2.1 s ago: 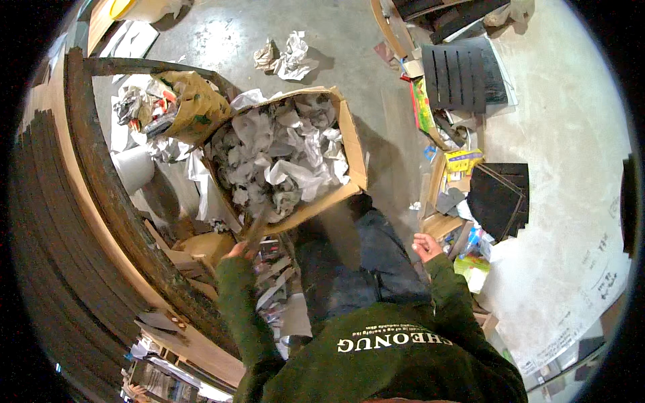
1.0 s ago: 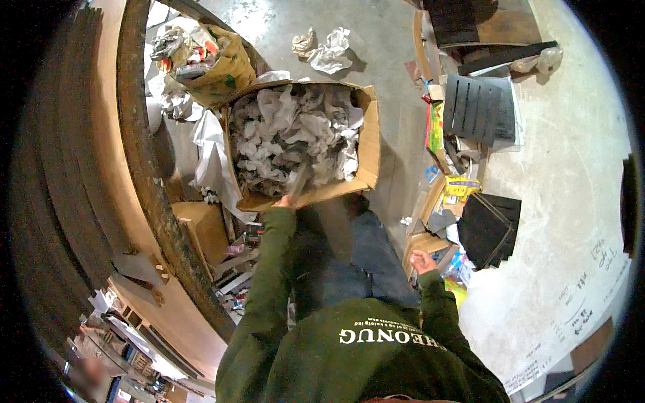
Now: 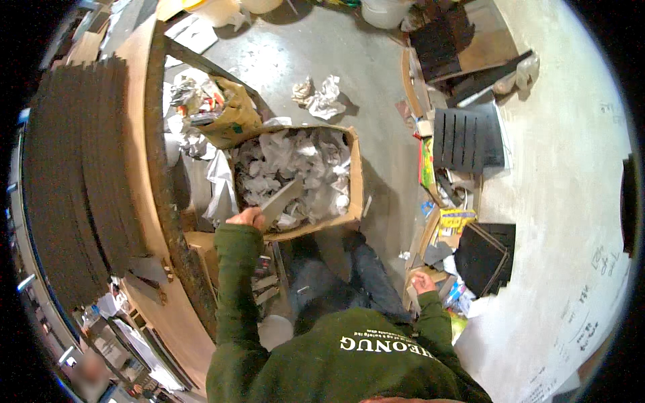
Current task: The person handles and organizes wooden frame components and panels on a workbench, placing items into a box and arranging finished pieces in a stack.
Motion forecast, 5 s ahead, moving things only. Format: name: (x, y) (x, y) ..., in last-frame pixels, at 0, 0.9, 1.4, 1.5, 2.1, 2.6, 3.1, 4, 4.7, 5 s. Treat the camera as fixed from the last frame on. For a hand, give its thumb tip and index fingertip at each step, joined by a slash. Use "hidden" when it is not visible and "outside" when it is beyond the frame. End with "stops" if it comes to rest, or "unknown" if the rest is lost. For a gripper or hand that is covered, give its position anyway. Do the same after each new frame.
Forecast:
long gray wooden strip: (279, 203) (264, 302) (260, 348) (240, 364) (197, 359) (200, 361) (197, 353) hidden hidden hidden
small bunch of long gray strips: hidden (166, 353) (166, 353) (166, 353) (166, 353) (166, 353) (170, 352) (169, 361) (173, 374) (172, 376)
left hand: (263, 217)/(258, 210) (319, 227)/(316, 224) (253, 379)/(246, 366) (250, 386)/(246, 375) (222, 392)/outside (208, 363)/(202, 362) (201, 359)/(197, 356) (179, 353)/(165, 356) outside outside
right hand: (412, 281)/(416, 273) (408, 251)/(408, 243) (263, 303)/(248, 311) (234, 349)/(223, 353) (180, 353)/(185, 346) (191, 367)/(197, 364) (182, 346)/(165, 341) (181, 359)/(158, 349) (182, 358)/(159, 357) (239, 391)/(223, 385)

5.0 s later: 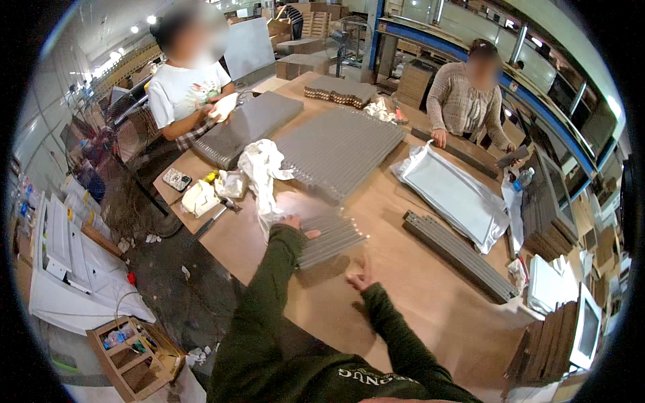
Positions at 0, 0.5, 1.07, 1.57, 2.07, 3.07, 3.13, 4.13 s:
bunch of short gray doweled rails: (324, 237) (290, 245) (266, 234) stops
large bunch of long gray strips: (355, 157) (355, 157) (355, 157) (355, 157) (352, 157) (344, 161) (348, 154) (387, 257)
left hand: (319, 235)/(296, 221) (284, 246)/(267, 237) (329, 194)/(305, 180) (318, 184)/(294, 176) (316, 187)/(290, 179) (318, 184)/(305, 168) (311, 182)/(300, 166) (347, 294)/(360, 281)
right hand: (350, 276)/(368, 255) (288, 295)/(297, 266) (348, 255)/(353, 242) (352, 257)/(355, 247) (350, 256)/(352, 249) (341, 238)/(366, 221) (333, 230)/(355, 215) (388, 264)/(394, 254)

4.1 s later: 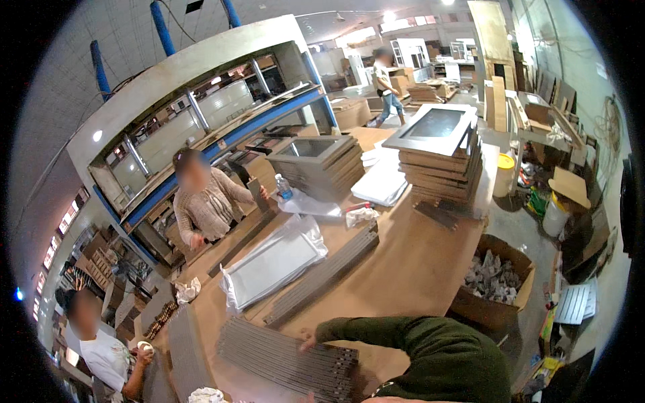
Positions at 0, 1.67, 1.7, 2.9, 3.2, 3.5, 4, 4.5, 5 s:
large bunch of long gray strips: (284, 361) (379, 281) (379, 279) (365, 244) (370, 237) stops
long gray wooden strip: hidden hidden hidden hidden (371, 297) (372, 294) (372, 290) (372, 297) (365, 310)
short gray doweled rail: (435, 215) (435, 215) (435, 215) (435, 215) (435, 215) (423, 211) (389, 233) (383, 226) (394, 236)
left hand: (317, 395)/(307, 383) (413, 276)/(405, 265) (411, 273)/(403, 262) (353, 302)/(325, 286) (360, 317)/(352, 309) (369, 309)/(359, 305) (396, 257)/(388, 259) (389, 248)/(374, 263) (385, 257)/(380, 255)
right hand: (301, 353)/(298, 343) (423, 271)/(413, 249) (425, 270)/(415, 246) (386, 257)/(384, 242) (418, 240)/(419, 236) (425, 235)/(425, 222) (405, 242)/(399, 238) (406, 255)/(401, 253) (402, 263)/(398, 263)

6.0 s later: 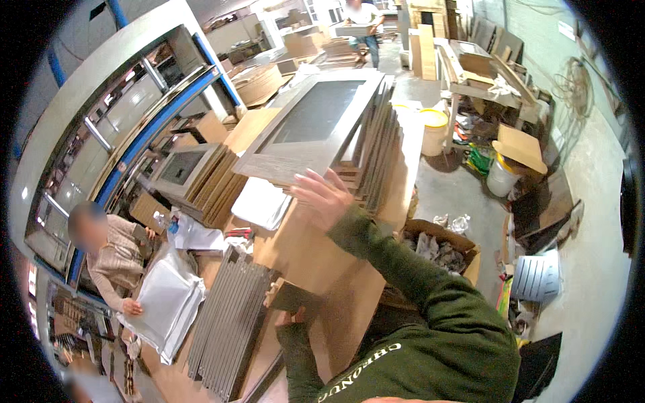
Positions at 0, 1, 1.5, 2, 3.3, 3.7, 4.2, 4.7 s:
long gray wooden strip: (277, 365) (275, 360) (274, 358) (289, 351) (264, 371) (263, 378) (261, 380) (263, 375)
short gray doweled rail: (294, 299) (243, 322) (299, 314) (318, 283) (257, 311) stops
long gray wooden strip: hidden hidden hidden (252, 345) (226, 341) (218, 357) (229, 368) (233, 367)
left hand: (300, 308)/(293, 303) (282, 315)/(270, 308) (286, 326)/(276, 319) (253, 365)/(244, 364) (216, 387)/(197, 373) (228, 391)/(206, 376) (241, 391)/(219, 375) (244, 391)/(224, 374)
right hand: (307, 208)/(304, 191) (376, 246)/(378, 224) (305, 307)/(308, 296) (317, 294)/(320, 276) (266, 305)/(268, 266) (271, 295)/(273, 266) stops

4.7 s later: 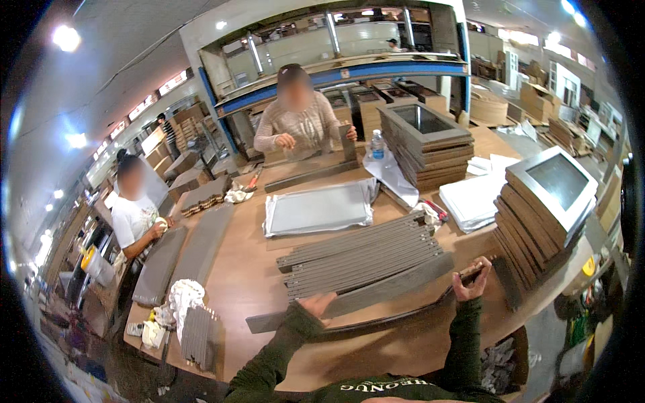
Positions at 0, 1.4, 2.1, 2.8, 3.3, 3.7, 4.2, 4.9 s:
long gray wooden strip: (375, 325) (380, 323) (369, 324) (376, 329) (386, 338) (389, 336) (369, 323) (355, 329)
short gray doweled rail: (462, 280) (470, 279) (463, 280) (465, 270) (464, 276) (470, 276) (449, 261) (452, 271)
long gray wooden strip: (358, 297) (382, 290) (360, 292) stops
clear glass pane: (319, 208) (319, 208) (319, 208) (319, 208) (315, 213) (335, 210) (321, 208) (311, 204)
white paper sheet: hidden hidden hidden (318, 210) (318, 210) (333, 209) (322, 212) (322, 233)
left hand: (329, 320)/(333, 294) (313, 311)/(336, 285) (341, 322)/(339, 289) (325, 244)/(319, 230) (308, 232)/(303, 223) (326, 233)/(324, 231) (319, 218)/(311, 217) (306, 214)/(297, 213)
right hand: (456, 274)/(478, 261) (456, 276)/(479, 259) (456, 274)/(481, 254) (445, 283)/(467, 275) (451, 295)/(468, 285) (464, 290)/(478, 284) (439, 277)/(461, 275) (439, 284)/(459, 282)

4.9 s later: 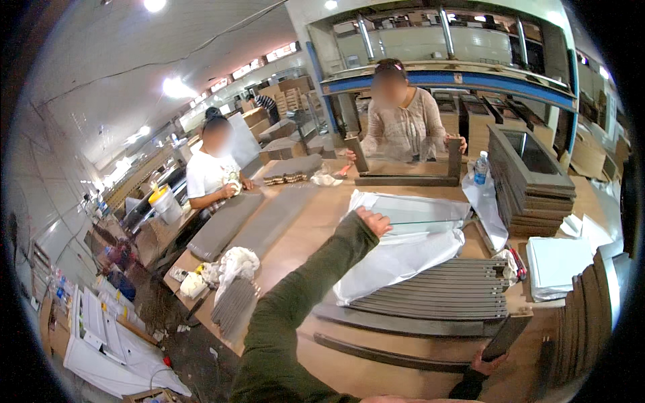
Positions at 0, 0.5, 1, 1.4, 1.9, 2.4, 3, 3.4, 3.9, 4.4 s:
long gray wooden strip: (388, 357) (402, 356) (408, 379) (410, 374) (407, 365) (406, 359) (411, 356) (408, 358) (408, 351) (416, 362)
short gray doweled rail: (505, 338) (517, 345) (513, 360) (513, 355) (515, 362) (514, 358) (513, 362) (522, 355) (516, 352) (522, 355)
clear glass pane: (398, 220) (378, 318) (421, 365) (425, 352) (411, 354) (416, 351) (418, 340) (425, 339) (429, 335) (436, 344)
white paper sheet: (398, 258) (475, 211) (475, 211) (475, 211) (475, 211) (475, 211) hidden hidden hidden hidden
short gray doweled rail: hidden hidden hidden hidden hidden hidden hidden hidden (263, 308) (331, 315)
left hand: (389, 229)/(380, 225) (354, 310)/(338, 299) (378, 352)/(368, 344) (392, 345)/(384, 335) (358, 336)/(350, 300) (330, 310)/(344, 315) (352, 303)/(365, 303) (241, 327)/(231, 325) (271, 324)/(251, 307) (346, 335)/(336, 300)
right hand: (486, 346)/(505, 352) (505, 343)/(525, 344) (496, 363)/(532, 339) (499, 357)/(524, 340) (520, 347)/(543, 345) (523, 347)/(537, 344) (543, 345)/(547, 339) (549, 334)/(558, 331) (546, 322)/(557, 321) (549, 327)/(559, 326)

